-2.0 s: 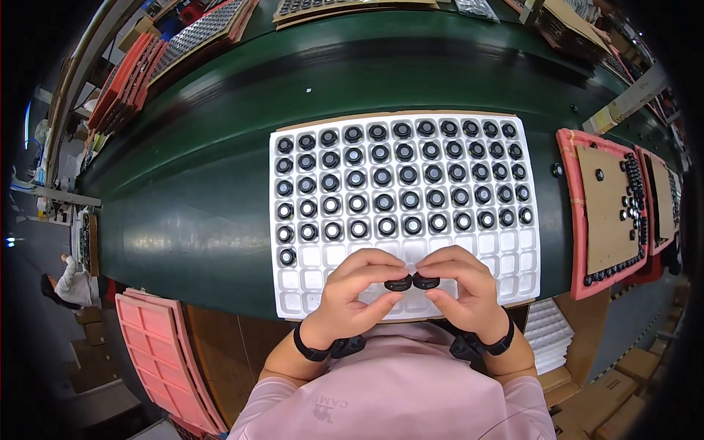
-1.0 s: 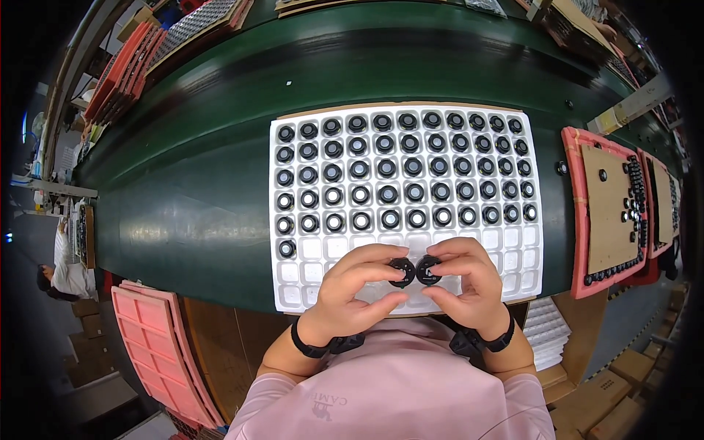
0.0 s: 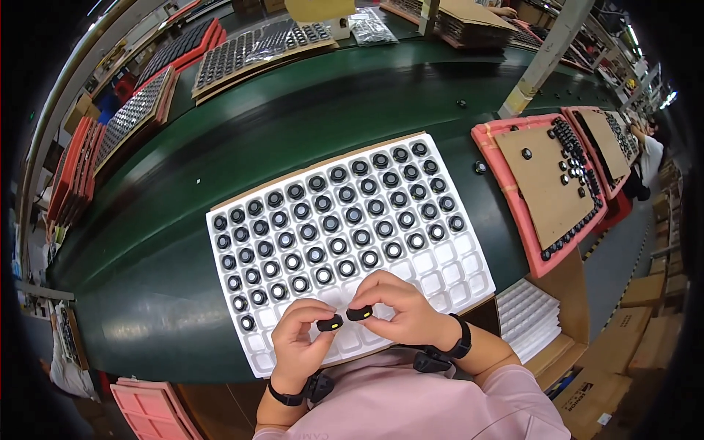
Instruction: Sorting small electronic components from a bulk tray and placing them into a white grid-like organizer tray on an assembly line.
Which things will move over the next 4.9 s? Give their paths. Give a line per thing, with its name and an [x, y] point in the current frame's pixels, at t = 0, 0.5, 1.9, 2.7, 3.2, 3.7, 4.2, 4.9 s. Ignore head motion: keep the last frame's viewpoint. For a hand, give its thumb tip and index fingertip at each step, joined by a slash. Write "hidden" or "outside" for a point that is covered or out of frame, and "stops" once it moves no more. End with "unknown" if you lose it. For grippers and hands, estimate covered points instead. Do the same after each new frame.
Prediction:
round black electronic component: [329, 323] [342, 322] [268, 323] [266, 317] stops
round black electronic component: [360, 313] [365, 312] [290, 318] [283, 312] stops
round black electronic component: [462, 104] [462, 104] [462, 104] [462, 104] [462, 104] [462, 104] [425, 178] [342, 316]
round black electronic component: [480, 167] [480, 167] [480, 167] [480, 167] [463, 152] [446, 138] [381, 115] [354, 304]
left hand: [334, 327]/[331, 313] [347, 326]/[341, 311] [272, 333]/[267, 321] [272, 331]/[271, 324] [275, 330]/[268, 324] [272, 334]/[269, 324] [280, 332]/[274, 324] [358, 320]/[348, 301]
right hand: [364, 319]/[355, 309] [365, 321]/[355, 302] [309, 324]/[295, 316] [305, 318]/[296, 310] [450, 175]/[448, 168] [450, 143]/[443, 133] [391, 122]/[382, 114] [358, 316]/[346, 299]

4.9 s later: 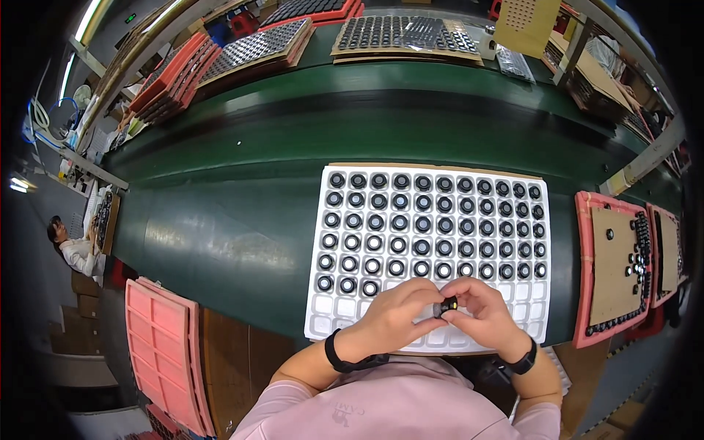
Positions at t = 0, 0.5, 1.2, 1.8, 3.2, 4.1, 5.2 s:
round black electronic component: [438, 310] [421, 312] [422, 318] [424, 308] [418, 312] [413, 308] [394, 287]
round black electronic component: [450, 304] [469, 312] [444, 320] [445, 312] [441, 314] [436, 311] [416, 290]
left hand: [440, 319]/[442, 299] [415, 320]/[420, 304] [416, 331]/[418, 315] [412, 327]/[417, 302] [414, 322]/[416, 308] [411, 315]/[418, 303] [386, 301]/[391, 293]
right hand: [443, 316]/[440, 296] [459, 319]/[463, 305] [434, 334]/[442, 317] [437, 328]/[448, 311] [434, 326]/[436, 306] [432, 320]/[435, 308] [424, 305]/[420, 295]

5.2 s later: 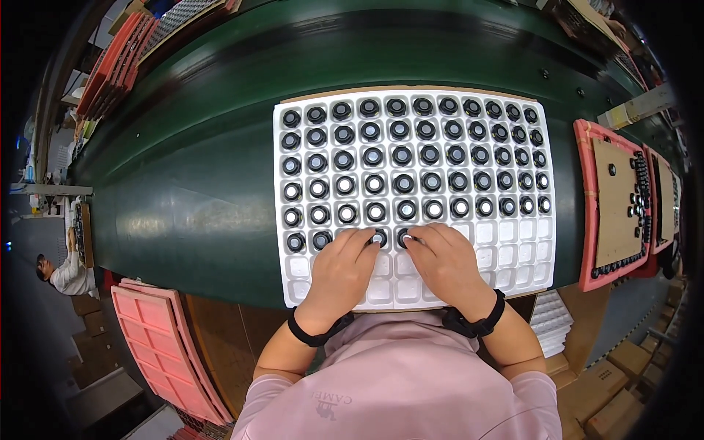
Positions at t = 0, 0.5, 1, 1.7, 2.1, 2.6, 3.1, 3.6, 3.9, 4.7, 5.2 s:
round black electronic component: [581, 92] [581, 92] [581, 92] [561, 81] [553, 77] [542, 108] [476, 264] [450, 291] [450, 285] [442, 276] [439, 270]
round black electronic component: [544, 74] [544, 74] [544, 74] [544, 66] [548, 75] [555, 97] [482, 259] [453, 281] [454, 274] [456, 266] [468, 269]
left hand: [371, 253]/[374, 244] [377, 260]/[378, 246] [374, 265]/[375, 248] [377, 279]/[379, 251] [373, 280]/[371, 250] [379, 276]/[381, 250] [450, 265]/[460, 242] [436, 277]/[441, 257] [430, 275]/[443, 254] [426, 284]/[433, 250] [425, 282]/[426, 246]
right hand: [416, 254]/[410, 242] [452, 246]/[447, 230] [549, 101]/[547, 90] [536, 75]/[532, 64] [552, 81]/[551, 71] [539, 115]/[531, 91] [474, 243]/[443, 227] [458, 258]/[417, 242] [450, 282]/[430, 249] [443, 279]/[444, 248] [449, 285]/[458, 248]

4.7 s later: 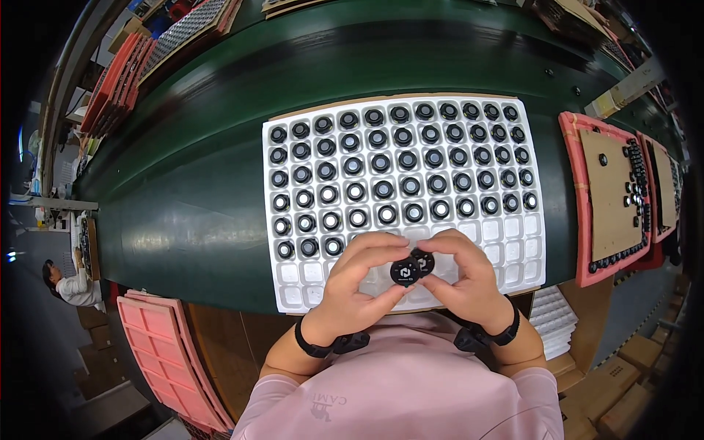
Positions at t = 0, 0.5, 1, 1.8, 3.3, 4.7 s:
round black electronic component: [405, 272] [403, 266] [401, 273] [402, 278] [420, 236] [416, 238]
round black electronic component: [421, 263] [433, 264] [432, 267] [431, 271] [443, 235] [442, 236]
left hand: [404, 284]/[405, 250] [403, 283]/[400, 247] [401, 281]/[402, 254] [405, 282]/[403, 270] [412, 251]/[418, 238] [346, 279]/[343, 262]
right hand: [423, 279]/[419, 248] [429, 285]/[432, 248] [431, 278]/[432, 253] [427, 280]/[430, 260] [450, 251]/[448, 239] [508, 71]/[505, 62]

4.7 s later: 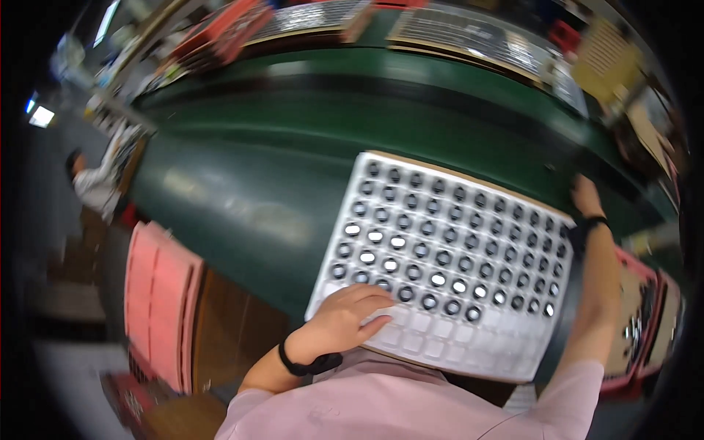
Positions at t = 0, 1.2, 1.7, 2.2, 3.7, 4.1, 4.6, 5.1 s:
round black electronic component: [549, 168] hidden [488, 323] [417, 316] hidden [410, 328] [410, 326] [409, 331]
round black electronic component: hidden hidden hidden [515, 344] [493, 337] [488, 329] [487, 331] [488, 339]
left hand: [389, 317]/[393, 302] [388, 318]/[382, 306] [457, 352]/[462, 339] [428, 327]/[443, 309] unknown

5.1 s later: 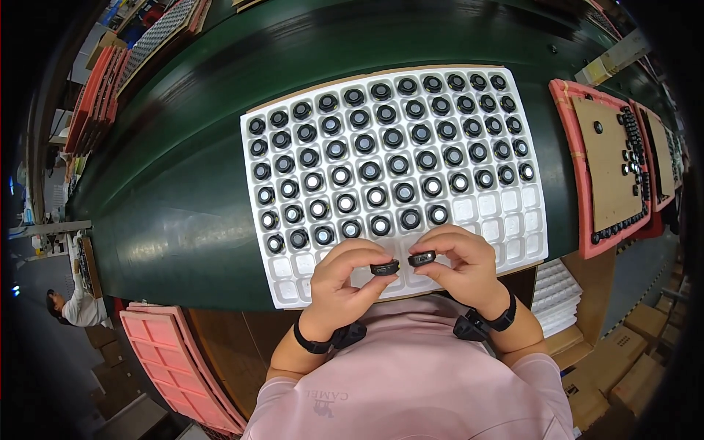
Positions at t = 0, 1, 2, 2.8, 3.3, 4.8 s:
round black electronic component: [384, 267] [392, 269] [392, 262] [390, 264] [392, 258] [461, 208]
round black electronic component: [422, 258] [422, 265] [421, 257] [419, 259] [421, 258] [483, 207]
left hand: [389, 273]/[386, 254] [390, 278]/[394, 258] [392, 275]/[386, 264] [391, 272]/[391, 251] [393, 266]/[390, 253] [455, 223]/[461, 211]
right hand: [419, 269]/[415, 249] [417, 275]/[417, 255] [421, 269]/[424, 246] [421, 268]/[415, 251] [424, 263]/[421, 250] [487, 221]/[489, 207]

